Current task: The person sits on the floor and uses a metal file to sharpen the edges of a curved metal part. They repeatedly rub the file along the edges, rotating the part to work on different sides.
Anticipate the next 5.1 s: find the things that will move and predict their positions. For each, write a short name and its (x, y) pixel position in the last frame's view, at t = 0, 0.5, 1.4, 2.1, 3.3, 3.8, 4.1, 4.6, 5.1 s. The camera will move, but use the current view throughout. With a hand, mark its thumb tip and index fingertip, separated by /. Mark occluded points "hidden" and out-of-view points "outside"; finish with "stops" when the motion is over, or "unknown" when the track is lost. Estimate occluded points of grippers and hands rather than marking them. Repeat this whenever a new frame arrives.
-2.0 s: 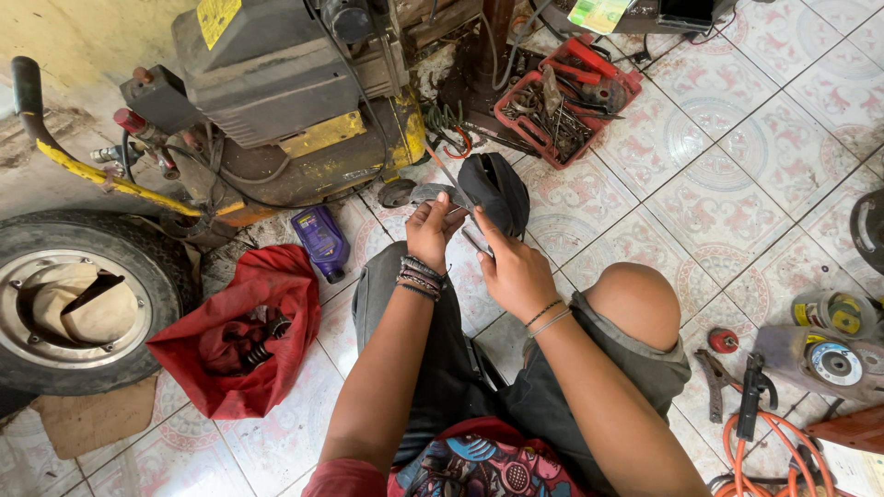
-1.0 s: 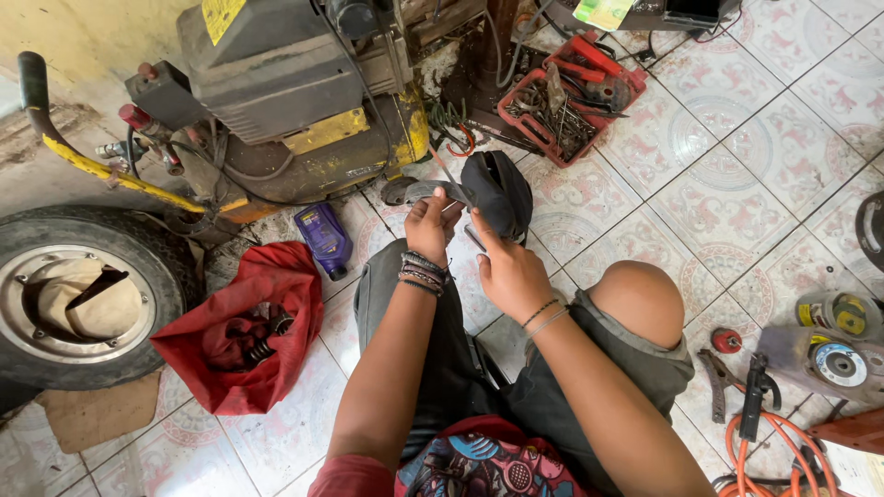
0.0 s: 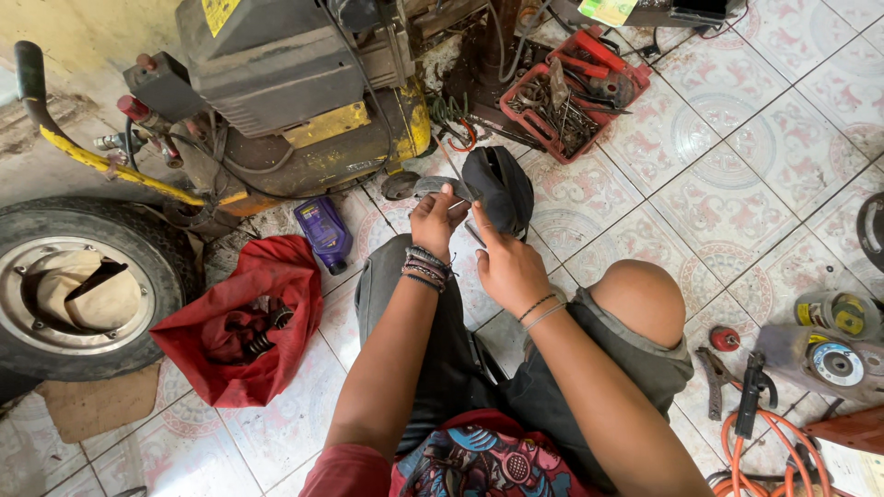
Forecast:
long flat metal file with an orange patch: (468, 195) (470, 191) (467, 186) (467, 193) (461, 201) (472, 161) (476, 198) (464, 199) (460, 189)
left hand: (448, 186)/(453, 198) (450, 187)/(454, 200) (442, 185)/(450, 195) (439, 182)/(448, 194) (437, 186)/(443, 194) (452, 198)/(454, 197) (445, 194)/(449, 201) (425, 178)/(434, 191) (437, 180)/(443, 195)
right hand: (481, 256)/(474, 204) (481, 256)/(476, 204) (474, 252)/(471, 197) (473, 263)/(473, 207) (481, 267)/(474, 214) (484, 243)/(489, 191) (476, 258)/(475, 200) (476, 264)/(471, 208) (474, 254)/(470, 200)

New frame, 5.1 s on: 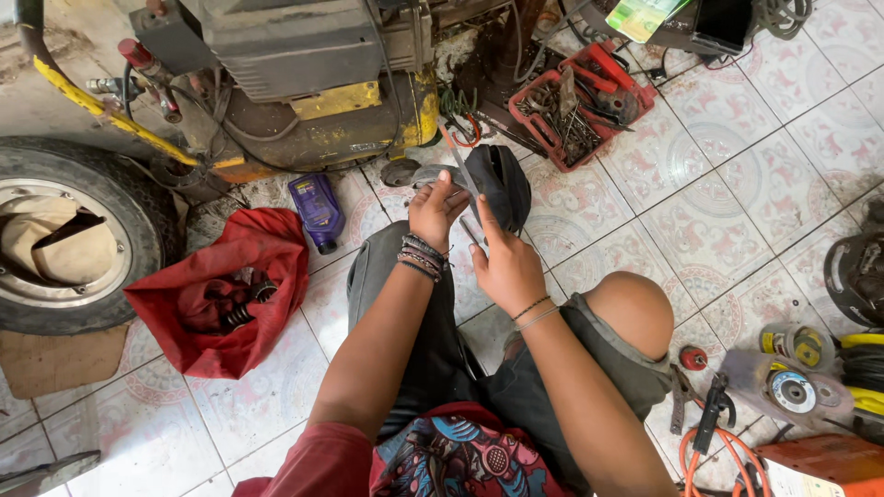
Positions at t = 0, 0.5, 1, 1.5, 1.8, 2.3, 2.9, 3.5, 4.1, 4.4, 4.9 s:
long flat metal file with an orange patch: (471, 184) (474, 183) (479, 175) (501, 197) (541, 134) (484, 51) (470, 69) (458, 76) (457, 82) (468, 71) (464, 70)
curved gray metal brake shoe: (442, 177) (447, 178) (451, 177) (449, 167) (458, 124) (436, 78) (435, 80) (435, 90) (429, 89) (438, 105) (437, 106)
left hand: (445, 172)/(448, 189) (454, 177)/(458, 191) (460, 178)/(463, 193) (450, 164)/(454, 178) (464, 126)/(459, 133) (437, 75)/(437, 91) (440, 82)/(442, 94) (431, 91)/(442, 91) (425, 86)/(435, 97) (445, 111)/(448, 118) (442, 112)/(447, 119)
right hand: (476, 251)/(479, 196) (478, 248)/(479, 193) (484, 245)/(485, 189) (517, 260)/(511, 211) (531, 199)/(555, 149) (503, 128)/(504, 71) (489, 140)/(481, 97) (490, 148)/(472, 103) (490, 154)/(470, 109) (493, 142)/(476, 92) (486, 142)/(469, 93)

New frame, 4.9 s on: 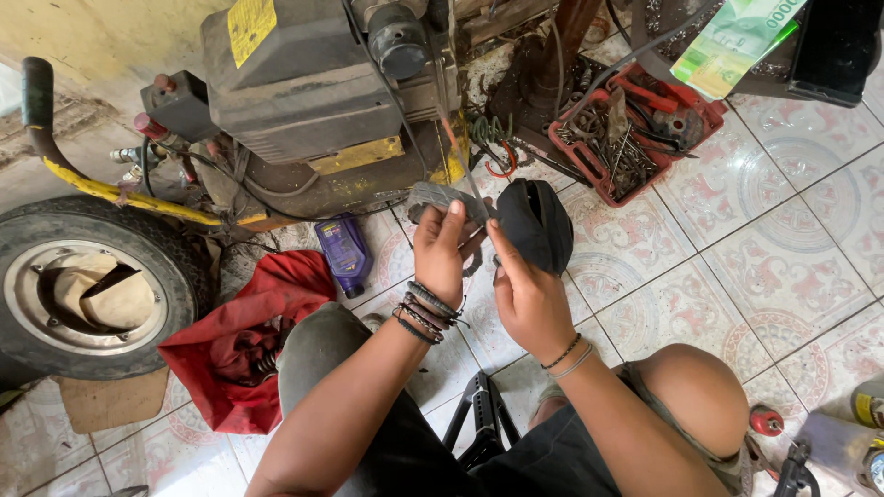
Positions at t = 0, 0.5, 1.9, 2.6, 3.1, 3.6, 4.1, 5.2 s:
long flat metal file with an orange patch: (474, 189) (473, 190) (502, 175) (469, 195) (469, 190) (473, 195) (463, 198) (461, 195)
curved gray metal brake shoe: (450, 199) (448, 197) (456, 185) (442, 187) (446, 192) (448, 190) (430, 181) (424, 174)
left hand: (456, 206)/(462, 211) (454, 202)/(459, 206) (454, 196)/(461, 192) (436, 184)/(446, 200) (442, 191)/(450, 206) (443, 190)/(453, 207) (425, 179)/(436, 195) (424, 174)/(434, 189)
right hand: (502, 269)/(479, 220) (505, 270)/(482, 221) (525, 262)/(516, 217) (513, 270)/(484, 224) (510, 268)/(482, 220) (511, 268)/(485, 223) (509, 271)/(479, 228) (503, 272)/(475, 228)

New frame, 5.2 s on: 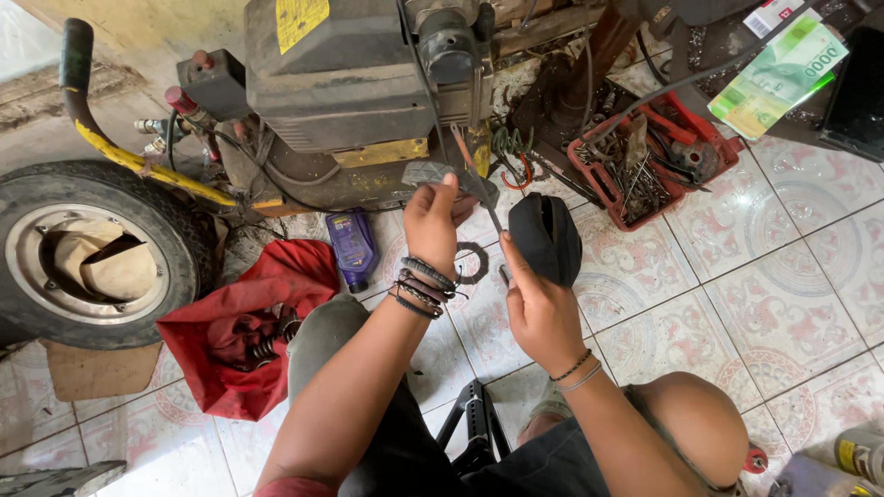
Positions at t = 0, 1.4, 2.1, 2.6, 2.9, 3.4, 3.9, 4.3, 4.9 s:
long flat metal file with an orange patch: (489, 204) (486, 196) (498, 196) (487, 202) (505, 192) (503, 190) (500, 190) (481, 198) (479, 199)
curved gray metal brake shoe: (450, 178) (453, 185) (466, 198) (448, 182) (473, 207) (472, 205) (468, 202) (446, 183) (445, 184)
left hand: (450, 178)/(458, 194) (458, 185)/(463, 202) (484, 199)/(480, 213) (455, 182)/(459, 195) (494, 213)/(490, 225) (493, 211)/(489, 224) (487, 209)/(484, 224) (449, 183)/(456, 196) (450, 184)/(457, 198)
right hand: (521, 284)/(500, 238) (513, 273)/(496, 226) (521, 270)/(509, 224) (512, 276)/(496, 228) (524, 266)/(511, 217) (523, 266)/(511, 218) (520, 265)/(505, 215) (512, 276)/(492, 230) (510, 276)/(490, 230)

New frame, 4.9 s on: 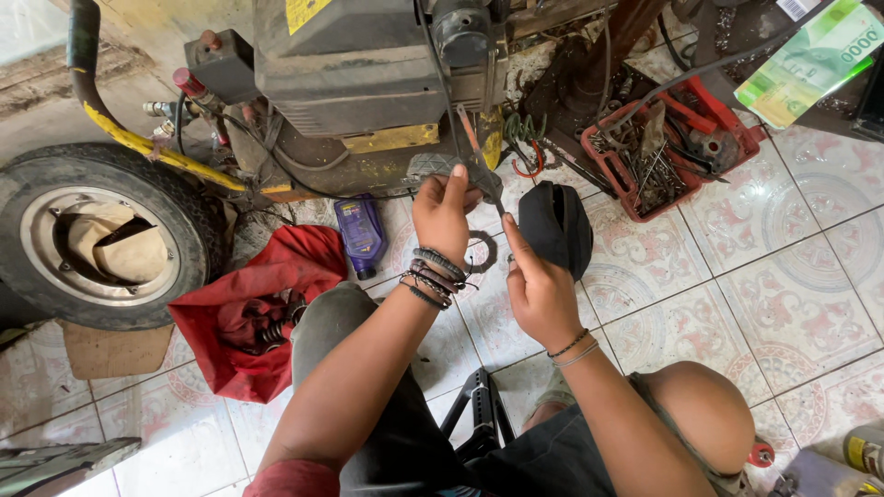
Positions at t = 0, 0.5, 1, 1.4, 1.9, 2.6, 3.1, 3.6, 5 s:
long flat metal file with an orange patch: (490, 186) (496, 183) (510, 174) (516, 173) (508, 183) (516, 178) (506, 178) (481, 193) (485, 187)
curved gray metal brake shoe: (454, 170) (462, 171) (478, 182) (480, 187) (475, 182) (481, 199) (474, 191) (441, 163) (444, 166)
left hand: (460, 170)/(466, 185) (469, 171)/(474, 186) (497, 188)/(495, 203) (501, 200)/(493, 214) (485, 186)/(483, 203) (502, 207)/(496, 224) (491, 196)/(488, 212) (441, 160)/(450, 181) (449, 162)/(454, 183)
right hand: (520, 265)/(501, 218) (525, 261)/(508, 215) (532, 253)/(520, 208) (535, 252)/(524, 202) (529, 256)/(514, 207) (529, 251)/(520, 205) (525, 255)/(515, 211) (515, 267)/(495, 223) (516, 264)/(500, 220)

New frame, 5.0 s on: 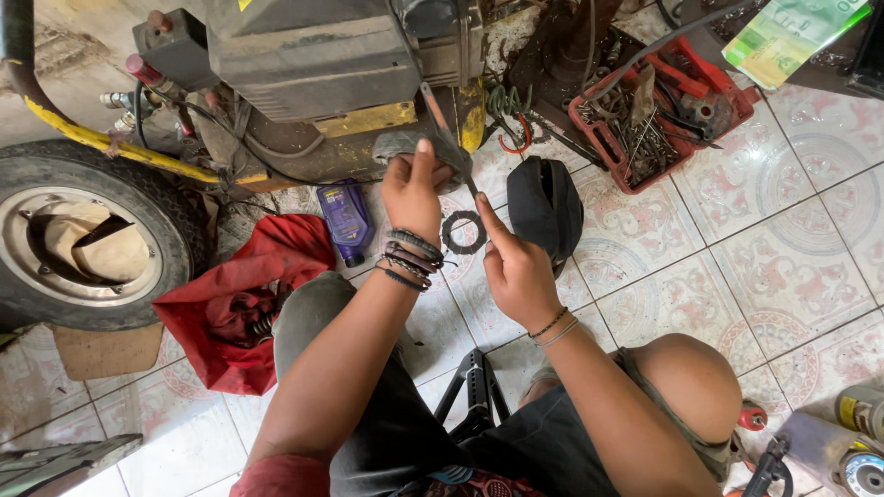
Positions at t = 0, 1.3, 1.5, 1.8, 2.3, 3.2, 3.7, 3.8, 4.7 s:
long flat metal file with an orange patch: (463, 167) (475, 166) (501, 158) (472, 167) (485, 158) (469, 164) (473, 163) (462, 165) (494, 159)
curved gray metal brake shoe: (421, 146) (439, 155) (469, 180) (434, 147) (452, 158) (429, 147) (432, 144) (415, 140) (459, 168)
left hand: (426, 142)/(433, 164) (447, 153)/(452, 173) (490, 188)/(485, 205) (442, 146)/(449, 163) (467, 155)/(467, 173) (435, 144)/(442, 162) (439, 140)/(446, 156) (423, 134)/(432, 153) (478, 173)/(474, 192)
right hand: (499, 246)/(480, 202) (502, 242)/(483, 192) (518, 233)/(508, 186) (504, 244)/(485, 198) (508, 235)/(492, 185) (500, 243)/(483, 196) (502, 242)/(485, 196) (500, 246)/(480, 202) (510, 234)/(502, 189)

